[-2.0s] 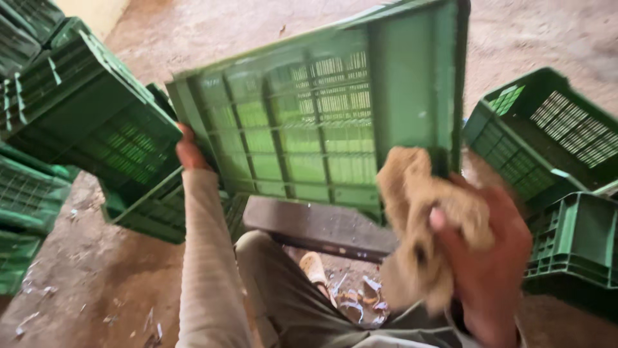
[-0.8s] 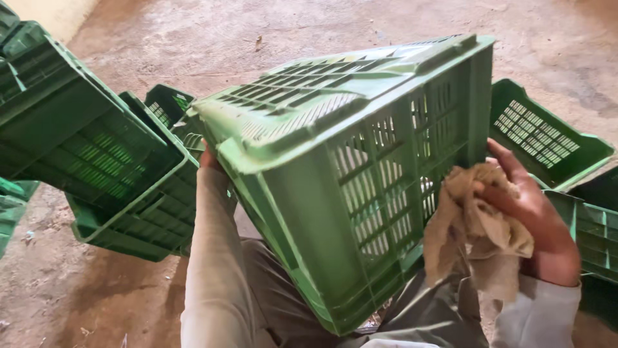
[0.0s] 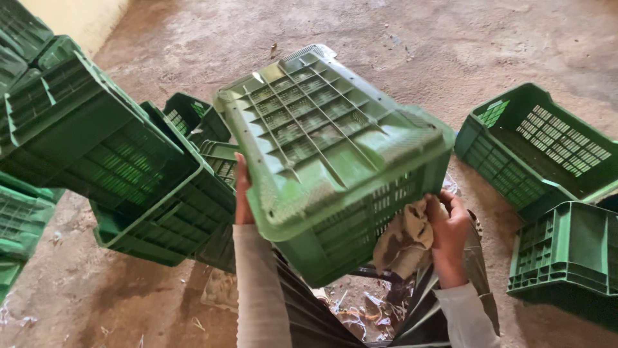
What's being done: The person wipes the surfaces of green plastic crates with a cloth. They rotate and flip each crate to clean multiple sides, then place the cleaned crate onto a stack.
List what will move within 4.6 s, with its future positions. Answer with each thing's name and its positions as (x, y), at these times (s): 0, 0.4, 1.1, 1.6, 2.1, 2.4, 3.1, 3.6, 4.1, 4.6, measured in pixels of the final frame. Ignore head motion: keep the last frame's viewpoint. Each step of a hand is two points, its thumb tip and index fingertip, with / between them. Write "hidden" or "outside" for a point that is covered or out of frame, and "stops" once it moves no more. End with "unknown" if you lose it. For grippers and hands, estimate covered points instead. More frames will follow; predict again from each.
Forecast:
green plastic crate: (333, 164) (325, 166) (341, 162) (376, 146) (378, 138) (376, 140) (377, 136) (376, 141) (378, 139) (362, 142)
beige cloth: (406, 237) (387, 246) (390, 242) (446, 197) (341, 156) (350, 216) (357, 194) (374, 212) (356, 168) (368, 210)
left hand: (235, 158)/(261, 154) (270, 236)/(264, 219) (284, 219)/(266, 202) (303, 157)/(288, 151) (313, 155)/(296, 141) (319, 153)/(296, 145) (334, 172)/(302, 151) (334, 173)/(303, 154) (320, 166)/(294, 150) (304, 162)/(283, 149)
right hand: (429, 197)/(436, 191) (406, 210)/(415, 204) (424, 213)/(426, 210) (498, 195)/(494, 186) (330, 188)/(333, 153) (328, 243)/(329, 219) (353, 209)/(363, 183) (375, 220)/(378, 203) (369, 163)/(377, 141) (379, 218)/(382, 207)

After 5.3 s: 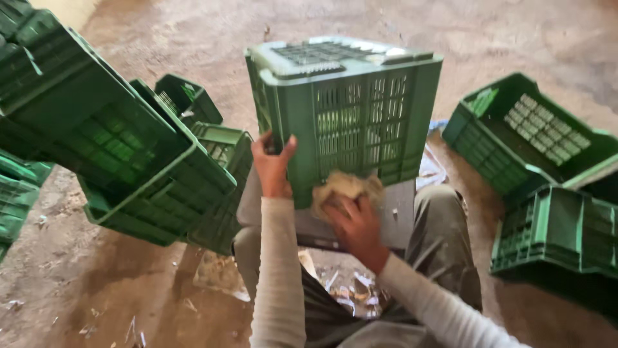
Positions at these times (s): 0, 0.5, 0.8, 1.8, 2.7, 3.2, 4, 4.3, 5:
green plastic crate: (343, 116) (329, 119) (333, 119) (328, 128) (326, 126) (328, 131) (319, 124) (320, 118) (325, 114)
beige cloth: (346, 191) (392, 103) (367, 161) (367, 182) (377, 186) (406, 103) (397, 111) (369, 179) (367, 187)
left hand: (295, 139)/(273, 131) (298, 160)/(272, 147) (288, 158)/(265, 147) (285, 162)/(262, 151) (293, 170)/(264, 157) (295, 174)/(268, 159) (306, 178)/(275, 165) (306, 177)/(273, 164) (320, 159)/(286, 152)
right hand: (333, 218)/(324, 205) (404, 68)/(412, 60) (367, 176)/(362, 168) (365, 199)/(362, 187) (380, 203)/(381, 189) (423, 76)/(423, 61) (411, 88)/(411, 72) (366, 180)/(367, 168) (359, 189)/(364, 179)

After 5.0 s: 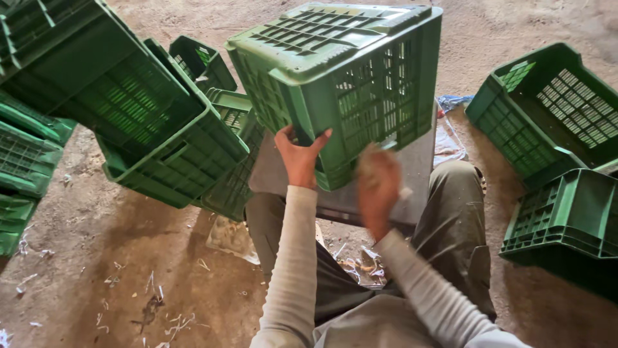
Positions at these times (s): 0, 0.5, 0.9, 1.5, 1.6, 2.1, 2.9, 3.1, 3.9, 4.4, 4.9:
green plastic crate: (336, 87) (335, 86) (334, 96) (348, 95) (351, 97) (345, 89) (341, 102) (344, 99) (350, 122) (335, 99) (319, 100)
beige cloth: (375, 164) (357, 177) (403, 164) (474, 147) (488, 143) (477, 144) (469, 70) (405, 111) (398, 200) (443, 111) (421, 93)
left hand: (329, 133)/(294, 124) (331, 140)/(296, 130) (354, 172)/(314, 157) (423, 207)/(390, 167) (416, 205)/(400, 168) (217, 86)/(219, 86) (329, 200)/(291, 186) (321, 210)/(314, 202) (211, 148)/(238, 134) (279, 151)/(260, 128) (290, 154)/(265, 132)
right hand: (366, 166)/(372, 156) (365, 167)/(365, 159) (421, 145)/(429, 134) (468, 150)/(472, 131) (484, 150)/(489, 128) (476, 149)/(486, 129) (457, 80)/(464, 66) (382, 136)/(385, 125) (386, 192)/(396, 169) (454, 104)/(458, 94) (403, 109)/(426, 88)

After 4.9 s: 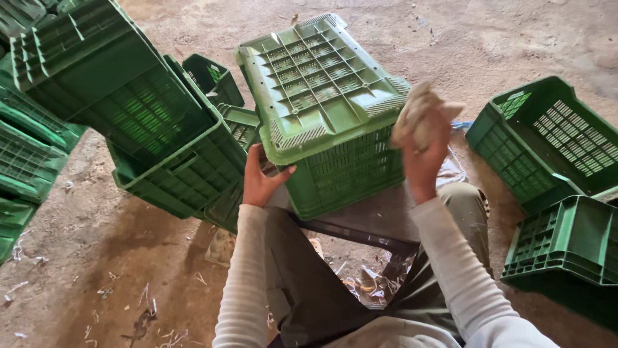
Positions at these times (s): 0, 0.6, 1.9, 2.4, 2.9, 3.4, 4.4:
green plastic crate: (323, 118) (322, 116) (319, 116) (317, 112) (316, 107) (316, 111) (306, 115)
beige cloth: (420, 116) (406, 140) (322, 212) (305, 165) (334, 209) (381, 142) (391, 147)
left hand: (293, 169)/(270, 146) (291, 169)/(269, 139) (252, 149)/(264, 143) (252, 148)/(265, 141) (265, 150)/(267, 144) (298, 161)/(266, 143) (293, 162)/(264, 141)
right hand: (403, 130)/(425, 112) (421, 125)/(421, 124) (313, 229)/(307, 217) (285, 168)/(279, 154) (325, 233)/(324, 216) (406, 119)/(409, 128) (387, 154)/(395, 142)

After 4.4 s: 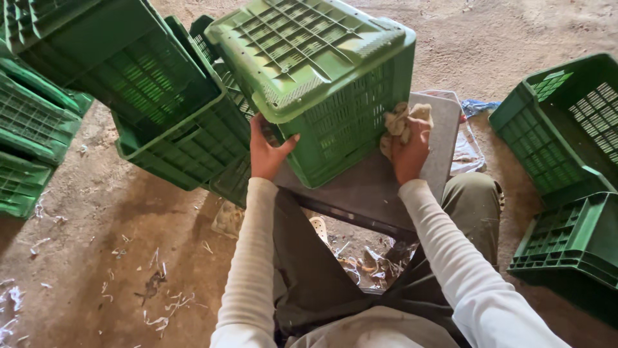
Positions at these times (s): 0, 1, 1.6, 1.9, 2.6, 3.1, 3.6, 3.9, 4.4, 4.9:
green plastic crate: (314, 85) (318, 76) (312, 76) (310, 78) (352, 95) (351, 106) (350, 101) (350, 101) (350, 101) (357, 97)
beige cloth: (404, 126) (314, 170) (323, 91) (296, 110) (361, 103) (349, 64) (345, 75) (359, 41) (315, 75) (476, 28)
left hand: (297, 136)/(267, 112) (298, 139)/(268, 113) (295, 146)/(258, 119) (294, 147)/(265, 118) (314, 181)/(289, 137) (310, 187)/(288, 139) (301, 70)/(292, 52) (336, 91)/(319, 68) (297, 83)/(274, 65) (298, 84)/(275, 71)
right hand: (399, 133)/(409, 121) (320, 166)/(325, 155) (309, 104)/(318, 87) (268, 120)/(269, 106) (311, 90)/(312, 81) (340, 27)/(336, 25) (347, 45)/(344, 28) (375, 4)/outside (297, 63)/(301, 56) (472, 0)/outside

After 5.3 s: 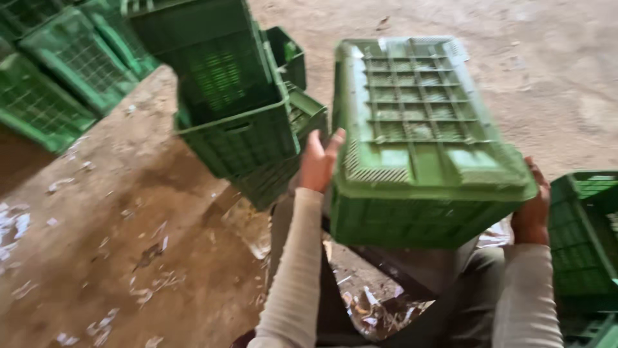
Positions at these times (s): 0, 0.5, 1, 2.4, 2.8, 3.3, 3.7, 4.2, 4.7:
green plastic crate: (423, 145) (377, 94) (168, 17) (261, 106) stops
beige cloth: hidden hidden hidden (508, 274) (427, 232) (301, 206) (305, 209) (297, 206) (278, 211)
green plastic crate: (576, 337) (576, 337) (576, 337) (576, 337) (576, 337) outside outside outside (516, 271)
left hand: (343, 134)/(331, 130) (267, 138)/(263, 93) outside (501, 285)/(510, 253) (413, 225)/(410, 206) (289, 202)/(287, 187) (297, 212)/(293, 193) (288, 212)/(282, 191) (264, 211)/(262, 194)
right hand: (506, 154)/(501, 156) (453, 104)/(462, 97) outside (567, 313)/(535, 270) outside outside outside outside unknown

